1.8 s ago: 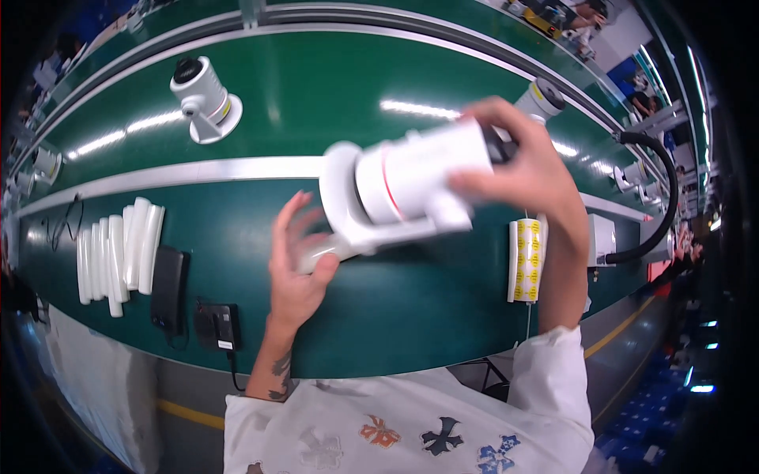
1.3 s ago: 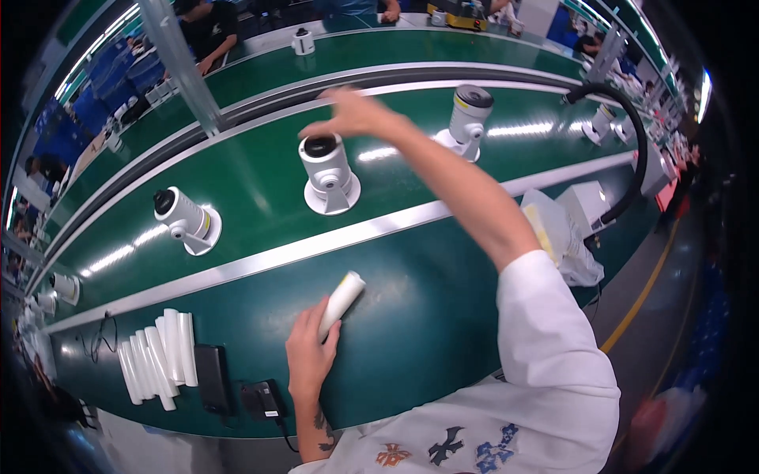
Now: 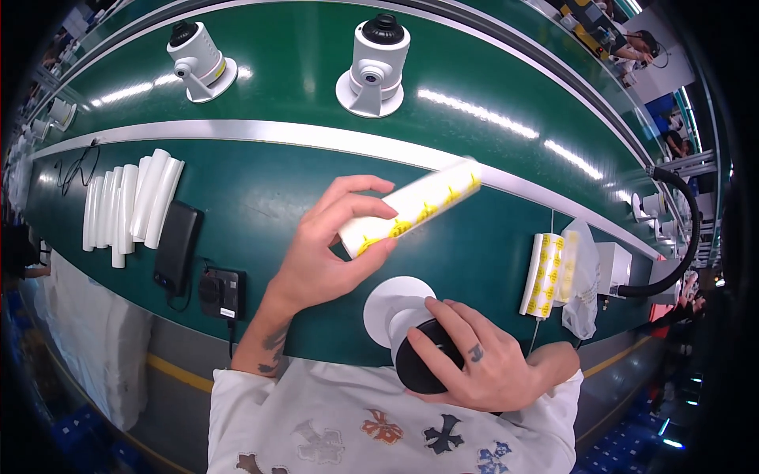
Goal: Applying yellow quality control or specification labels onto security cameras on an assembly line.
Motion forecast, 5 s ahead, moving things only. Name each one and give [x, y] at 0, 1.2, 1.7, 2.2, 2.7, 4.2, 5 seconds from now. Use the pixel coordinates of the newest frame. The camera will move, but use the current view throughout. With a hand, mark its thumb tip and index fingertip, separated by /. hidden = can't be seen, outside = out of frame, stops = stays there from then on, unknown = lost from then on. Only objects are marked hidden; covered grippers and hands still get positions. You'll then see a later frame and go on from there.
curled strip of yellow labels: [410, 209] [419, 271] [435, 248] [402, 252] stops
round yellow label: hidden [423, 275] [436, 267] [435, 382] [447, 361] [447, 358] [437, 359]
left hand: [385, 240]/[388, 194] [438, 301]/[428, 224] [428, 252]/[432, 234] [358, 264]/[369, 229] [372, 327]/[391, 306] [429, 395]/[441, 365] [426, 396]/[417, 361]
right hand: [424, 383]/[418, 333] [441, 282]/[440, 263] [462, 279]/[464, 266] [457, 394]/[457, 384] [461, 357]/[475, 352] [487, 332]/[500, 308] [442, 361]/[406, 305]

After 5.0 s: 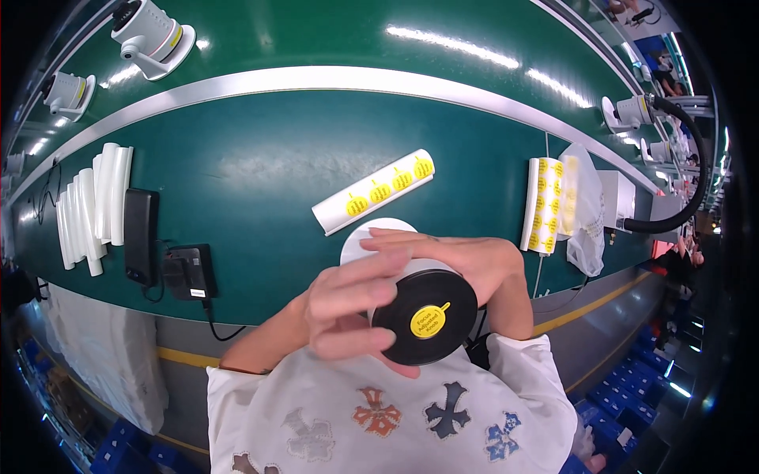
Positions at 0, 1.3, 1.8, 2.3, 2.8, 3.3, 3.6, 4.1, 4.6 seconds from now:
white security camera: [406, 294] [416, 271] [401, 275] [421, 279] [426, 268] [429, 271] [409, 219] outside outside
curled strip of yellow labels: [374, 192] [374, 192] [374, 192] [374, 192] [374, 192] [374, 192] [374, 192] [376, 187] [328, 122]
round yellow label: [428, 321] [501, 292] [476, 292] [513, 291] [445, 228] hidden hidden hidden hidden
left hand: [419, 367]/[401, 331] [271, 241]/[347, 176] [260, 257]/[318, 180] [300, 226]/[375, 200] [325, 205]/[385, 198] [388, 244]/[395, 188] [310, 225]/[342, 137] [360, 196]/[336, 132] [326, 155]/[305, 118]
right hand: [437, 319]/[386, 258] [578, 323]/[517, 163] [490, 309]/[483, 210] [410, 309]/[425, 211] [467, 313]/[424, 216] [421, 306]/[435, 276] [466, 264]/[443, 167] outside [550, 5]/[578, 11]

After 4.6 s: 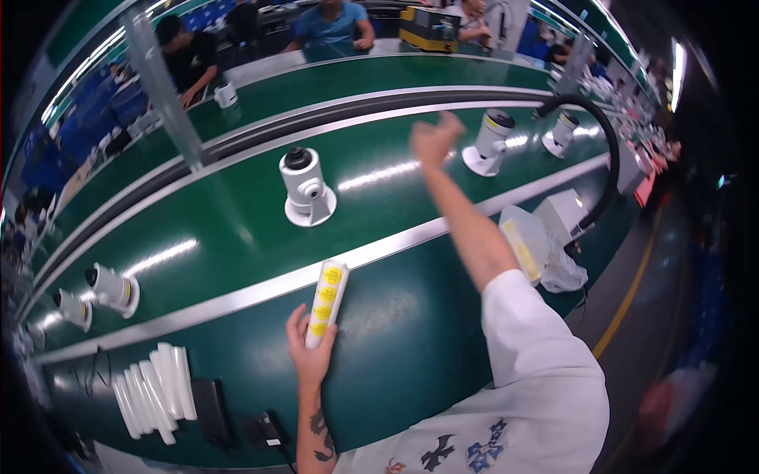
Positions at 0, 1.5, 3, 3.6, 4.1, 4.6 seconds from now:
white security camera: [490, 142] [490, 142] [490, 142] [438, 366] stops
curled strip of yellow labels: [326, 305] [379, 315] [359, 319] stops
left hand: [334, 327]/[310, 307] [368, 321]/[365, 303] [342, 321]/[321, 311] [380, 403]/[377, 385] [387, 399]/[389, 388] [388, 402]/[393, 389]
right hand: [425, 124]/[443, 111] [442, 357]/[433, 340] [426, 376]/[425, 364] [416, 361]/[423, 355] stops

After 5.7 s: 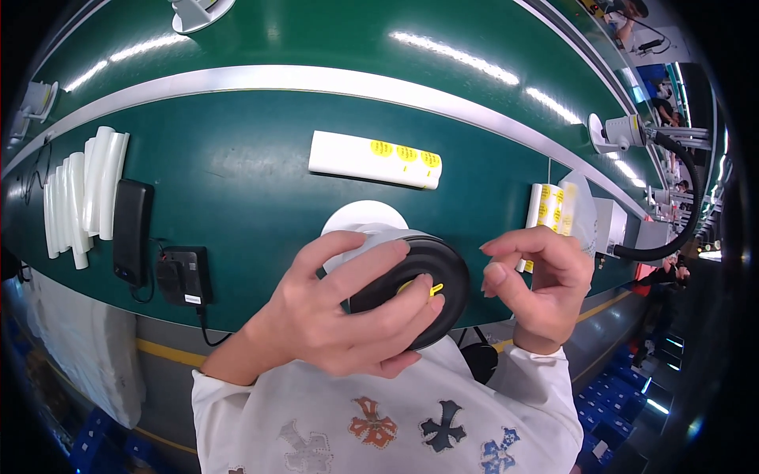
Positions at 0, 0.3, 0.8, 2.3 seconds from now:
white security camera: [394, 275] [391, 276] [393, 277] [438, 272]
left hand: [424, 355]/[427, 305] [407, 354]/[399, 306] [409, 350]/[392, 299] [391, 219]/[396, 205]
right hand: [483, 268]/[492, 250] [485, 234]/[488, 229] [409, 317]/[360, 226] [430, 314]/[445, 266]

